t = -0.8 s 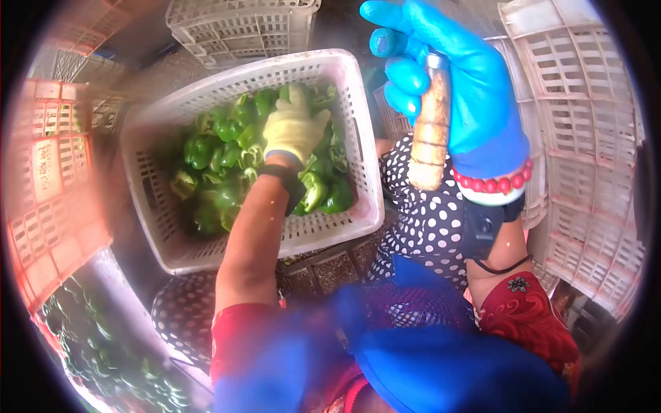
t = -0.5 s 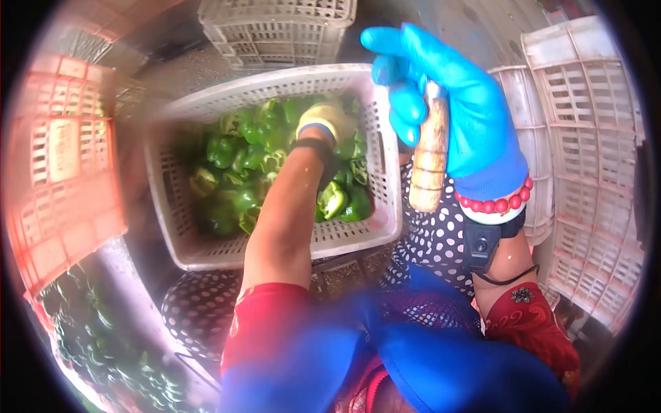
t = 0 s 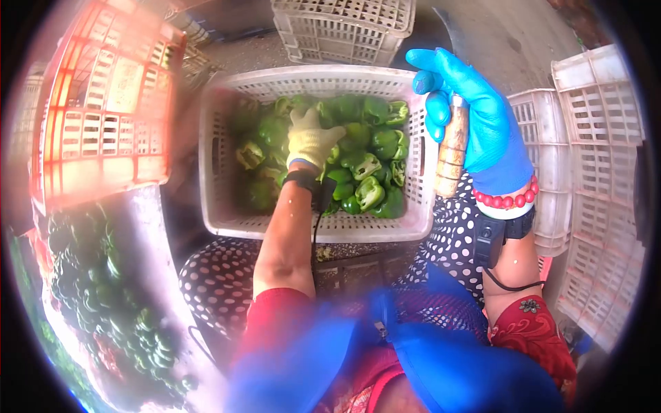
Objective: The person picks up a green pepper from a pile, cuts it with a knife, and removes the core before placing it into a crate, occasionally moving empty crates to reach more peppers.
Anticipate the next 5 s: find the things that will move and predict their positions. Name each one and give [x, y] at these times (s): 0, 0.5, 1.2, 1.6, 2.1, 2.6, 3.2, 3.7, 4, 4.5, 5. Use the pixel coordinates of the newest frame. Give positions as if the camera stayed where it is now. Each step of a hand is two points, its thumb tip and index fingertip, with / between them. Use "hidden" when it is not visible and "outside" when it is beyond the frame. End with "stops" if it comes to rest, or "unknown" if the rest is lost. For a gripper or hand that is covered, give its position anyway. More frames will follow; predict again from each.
curved knife with wooden handle: [456, 112] [456, 121] [475, 119] [470, 117] [442, 118] [423, 130] [420, 122] [433, 108] [441, 100] [445, 102] [433, 114]
green pepper with orange patch: [272, 132] [272, 132] [272, 132] [291, 134] [314, 131] [327, 163] hidden hidden hidden hidden hidden
left hand: [341, 129]/[317, 114] [256, 161]/[234, 179] [274, 148]/[261, 151] [293, 144]/[280, 126] [319, 136]/[318, 129] [304, 195]/[325, 138] unknown
right hand: [448, 58]/[409, 58] [445, 75]/[411, 69] [462, 74]/[429, 71] [456, 78]/[426, 74] [425, 82]/[400, 81] [394, 96]/[380, 100] [425, 67]/[398, 82] [438, 51]/[404, 58] [444, 48]/[401, 53] [451, 62]/[404, 64] [440, 42]/[379, 31]

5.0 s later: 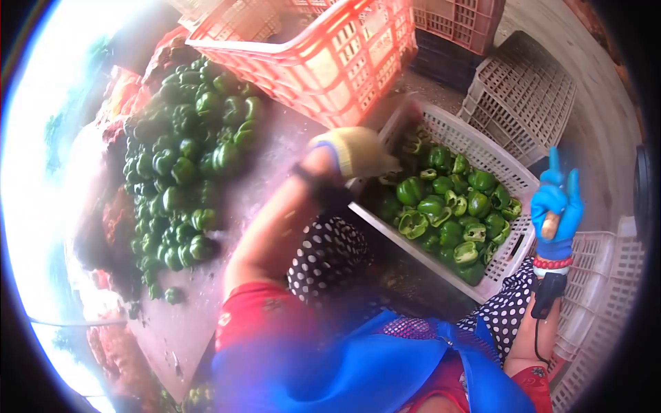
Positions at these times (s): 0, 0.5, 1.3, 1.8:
curved knife with wooden handle: [555, 206] [521, 193] [489, 210] [498, 193]
whole green pepper: [227, 157] [229, 145] [507, 210] [497, 189]
left hand: [389, 166]/[376, 163] [265, 139]/[246, 122] [473, 184]/[469, 169] [476, 190]/[474, 177]
right hand: [574, 171]/[553, 149] [533, 168]/[510, 158] [479, 190]/[474, 173] [482, 192]/[490, 162]

